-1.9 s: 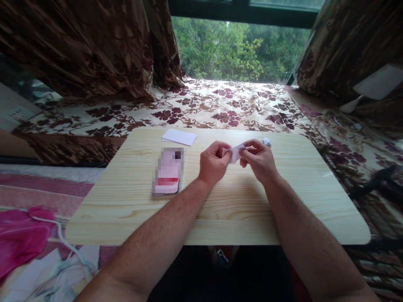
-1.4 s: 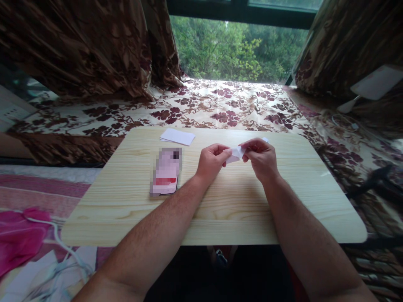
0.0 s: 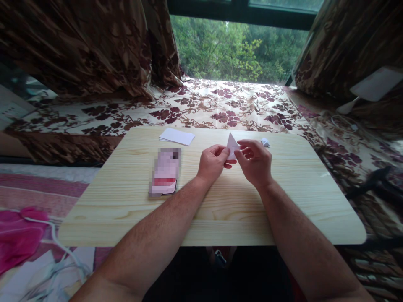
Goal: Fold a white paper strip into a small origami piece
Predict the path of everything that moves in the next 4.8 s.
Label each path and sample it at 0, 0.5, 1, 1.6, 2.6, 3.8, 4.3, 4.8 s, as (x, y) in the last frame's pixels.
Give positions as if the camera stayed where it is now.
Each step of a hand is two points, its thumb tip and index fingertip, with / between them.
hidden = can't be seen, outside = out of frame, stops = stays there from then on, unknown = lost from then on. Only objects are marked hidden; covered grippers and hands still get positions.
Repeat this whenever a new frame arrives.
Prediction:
right hand: (238, 151)/(238, 144) (234, 153)/(235, 150) (234, 153)/(237, 151) (234, 154)/(235, 152) (234, 154)/(233, 157) (235, 151)/(236, 150) stops

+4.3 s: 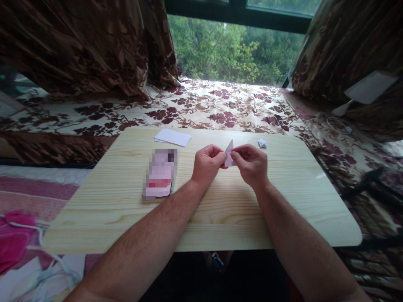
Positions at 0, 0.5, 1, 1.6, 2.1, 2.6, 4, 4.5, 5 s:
left hand: (228, 154)/(224, 157) (226, 155)/(224, 158) (228, 154)/(227, 157) (228, 150)/(225, 153) (225, 151)/(225, 152) (228, 153)/(229, 152) (226, 152)/(228, 152) (229, 153)/(230, 152) (231, 151)/(229, 148)
right hand: (232, 153)/(233, 153) (232, 154)/(232, 154) (234, 154)/(232, 158) (229, 159)/(226, 160) (233, 155)/(235, 152) (232, 155)/(229, 153) stops

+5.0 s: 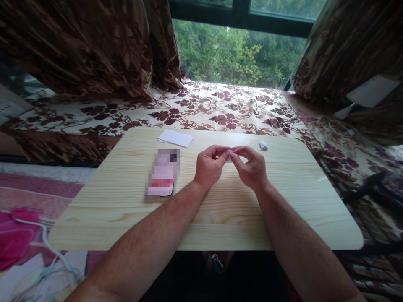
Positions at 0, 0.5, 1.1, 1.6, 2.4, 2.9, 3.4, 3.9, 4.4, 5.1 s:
left hand: (232, 153)/(230, 150) (232, 153)/(230, 153) (230, 153)/(228, 153) (231, 154)/(229, 157) (230, 151)/(227, 154) (228, 149)/(225, 152) (229, 150)/(227, 156) (232, 152)/(228, 158) (235, 154)/(229, 159) (234, 157)/(227, 161)

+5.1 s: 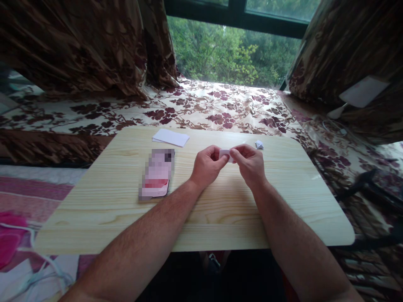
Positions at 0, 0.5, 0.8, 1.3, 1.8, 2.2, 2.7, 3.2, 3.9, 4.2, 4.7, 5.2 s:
white folded paper strip: (225, 155) (225, 155) (224, 154) (224, 153) (225, 154) (227, 153) (228, 154) (228, 155) (227, 157) (225, 159) (225, 164) (224, 164)
left hand: (230, 156)/(223, 161) (228, 153)/(225, 157) (228, 154)/(224, 157) (226, 153)/(222, 159) (227, 155)/(224, 158) (228, 157)/(228, 149) (229, 157)/(230, 148) (230, 160)/(231, 146) (227, 153)/(226, 155) (226, 152)/(224, 158) (228, 161)/(223, 164) (225, 164)/(223, 167)
right hand: (231, 150)/(231, 153) (231, 151)/(230, 151) (229, 151)/(229, 154) (228, 154)/(230, 159) (230, 155)/(233, 159) (232, 154)/(235, 158) (234, 155)/(237, 159) (235, 155)/(237, 158) (231, 154)/(234, 159) (228, 157)/(231, 162) (224, 159)/(229, 165) (224, 161)/(229, 166)

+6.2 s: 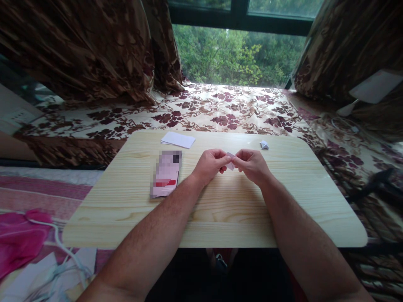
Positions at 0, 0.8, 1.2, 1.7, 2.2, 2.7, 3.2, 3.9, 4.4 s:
white folded paper strip: (230, 162) (231, 162) (229, 162) (230, 164) (230, 162) (226, 155) (229, 160) (228, 166) (229, 161)

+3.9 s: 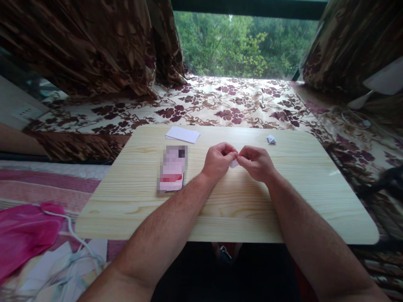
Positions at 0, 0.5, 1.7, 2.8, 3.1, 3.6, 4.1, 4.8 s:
white folded paper strip: (234, 161) (236, 156) (232, 149) (233, 149) (235, 151) stops
left hand: (239, 154)/(236, 154) (240, 149)/(236, 153) (233, 144)/(231, 141) (234, 143)/(231, 141) (237, 145)/(235, 144) (237, 150)/(237, 143) stops
right hand: (238, 158)/(241, 163) (241, 154)/(243, 158) (238, 153)/(236, 145) (239, 154)/(239, 152) (239, 154)/(240, 148) (239, 153)/(239, 154) (240, 152)/(241, 151) (242, 155)/(242, 153)

